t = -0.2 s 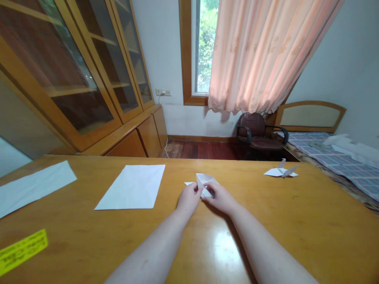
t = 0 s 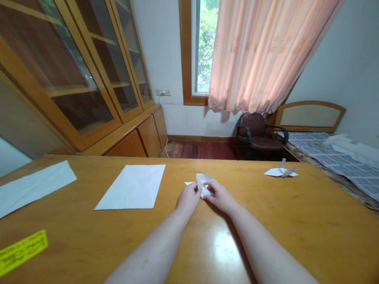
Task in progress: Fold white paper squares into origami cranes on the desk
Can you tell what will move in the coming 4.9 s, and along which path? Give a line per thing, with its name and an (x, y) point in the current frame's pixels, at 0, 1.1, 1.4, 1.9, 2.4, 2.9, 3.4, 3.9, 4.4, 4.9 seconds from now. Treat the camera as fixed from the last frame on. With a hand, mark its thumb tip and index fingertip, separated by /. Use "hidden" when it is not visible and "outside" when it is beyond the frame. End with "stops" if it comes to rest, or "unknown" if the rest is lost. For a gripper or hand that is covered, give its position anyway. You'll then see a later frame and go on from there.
right hand: (205, 198)/(203, 186) (210, 192)/(207, 183) (209, 191)/(206, 192) (205, 196)/(200, 196) (214, 185)/(213, 180) (215, 187)/(214, 182) (213, 187)/(211, 185) (209, 188)/(208, 187) (212, 188)/(206, 188) (208, 193)/(205, 187)

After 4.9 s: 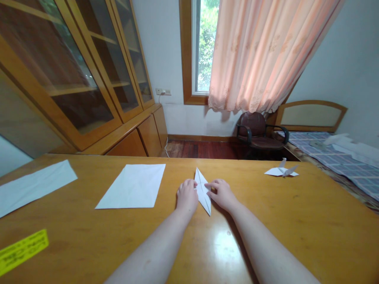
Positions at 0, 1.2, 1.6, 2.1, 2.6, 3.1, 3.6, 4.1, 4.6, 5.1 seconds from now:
partly folded white origami paper: (203, 191) (208, 196) (210, 199) (211, 202) (211, 202) (211, 201) (205, 192) (205, 191) (204, 190) (207, 184)
left hand: (194, 190)/(196, 186) (210, 202)/(210, 187) (213, 207)/(214, 191) (213, 208)/(215, 195) (214, 207)/(216, 196) (213, 204)/(215, 196) (203, 195)/(206, 184) (202, 194)/(201, 181) (202, 193)/(200, 182) (199, 192)/(204, 187)
right hand: (209, 192)/(205, 187) (213, 186)/(209, 182) (214, 185)/(210, 182) (216, 185)/(213, 179) (213, 187)/(208, 181) (215, 186)/(213, 177) (210, 190)/(212, 177) (206, 206)/(208, 179) (205, 196)/(204, 185) (211, 188)/(208, 187)

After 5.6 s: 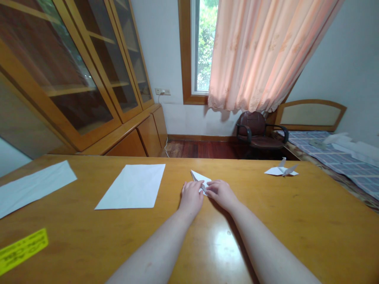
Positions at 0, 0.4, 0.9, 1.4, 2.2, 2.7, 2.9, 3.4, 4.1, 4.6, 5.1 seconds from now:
partly folded white origami paper: (203, 184) (203, 184) (203, 184) (203, 184) (203, 182) (203, 184) (203, 184) (203, 184) (203, 181) (207, 190) (206, 194)
left hand: (201, 191)/(204, 182) (202, 194)/(205, 188) (205, 196)/(206, 188) (205, 195)/(201, 185) (209, 197)/(208, 186) (208, 197)/(201, 184) (206, 194)/(198, 184) (207, 195)/(201, 183) (211, 200)/(206, 184) (210, 197)/(208, 186) (202, 193)/(207, 190)

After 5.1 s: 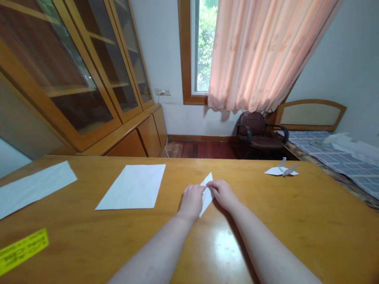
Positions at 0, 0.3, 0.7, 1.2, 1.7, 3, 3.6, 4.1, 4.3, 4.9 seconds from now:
partly folded white origami paper: (206, 194) (205, 189) (203, 186) (204, 186) (205, 188) (206, 188) (207, 188) (203, 186) stops
left hand: (203, 193)/(207, 190) (209, 197)/(206, 186) (203, 194)/(205, 185) (203, 191)/(204, 185) (203, 191)/(205, 185) (210, 200)/(206, 186) (213, 204)/(206, 186) (210, 200)/(202, 183) (210, 199)/(202, 183) (209, 201)/(200, 186)
right hand: (211, 187)/(206, 187) (210, 188)/(208, 187) (208, 193)/(204, 186) (207, 193)/(203, 189) (207, 189)/(207, 193) (210, 190)/(211, 187) (213, 189)/(215, 179) (212, 187)/(208, 176) (207, 192)/(202, 183) (209, 190)/(207, 180)

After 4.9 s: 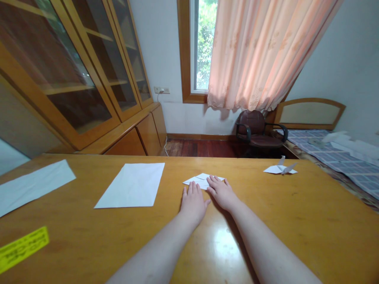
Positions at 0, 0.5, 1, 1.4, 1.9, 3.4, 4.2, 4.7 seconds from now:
partly folded white origami paper: (203, 182) (203, 185) (202, 190) (203, 191) (204, 189) (203, 184) stops
left hand: (208, 199)/(199, 184) (201, 188)/(197, 180) (201, 191)/(195, 182) (203, 192)/(199, 189) (202, 190)/(198, 180) (202, 191)/(202, 185) (203, 191)/(203, 183) (200, 189)/(200, 191)
right hand: (208, 188)/(206, 178) (209, 188)/(208, 187) (205, 193)/(206, 188) (207, 190)/(208, 186) (208, 185)/(208, 187) (208, 190)/(204, 186) (207, 189)/(204, 188) (208, 187)/(209, 190)

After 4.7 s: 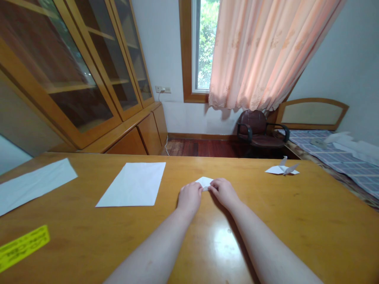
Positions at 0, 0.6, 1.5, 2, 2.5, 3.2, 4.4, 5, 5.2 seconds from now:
left hand: (201, 189)/(201, 191) (201, 189)/(201, 190) (212, 203)/(208, 188) (213, 202)/(208, 187) (213, 202)/(208, 187) (211, 205)/(198, 189) (206, 196)/(204, 186) (210, 200)/(207, 186) (207, 200)/(209, 187)
right hand: (209, 187)/(210, 190) (210, 188)/(212, 190) (211, 187)/(215, 184) (216, 184)/(221, 179) (213, 184)/(213, 181) (213, 185)/(212, 181) (210, 187)/(208, 187) (211, 184)/(209, 185) (212, 183)/(209, 182)

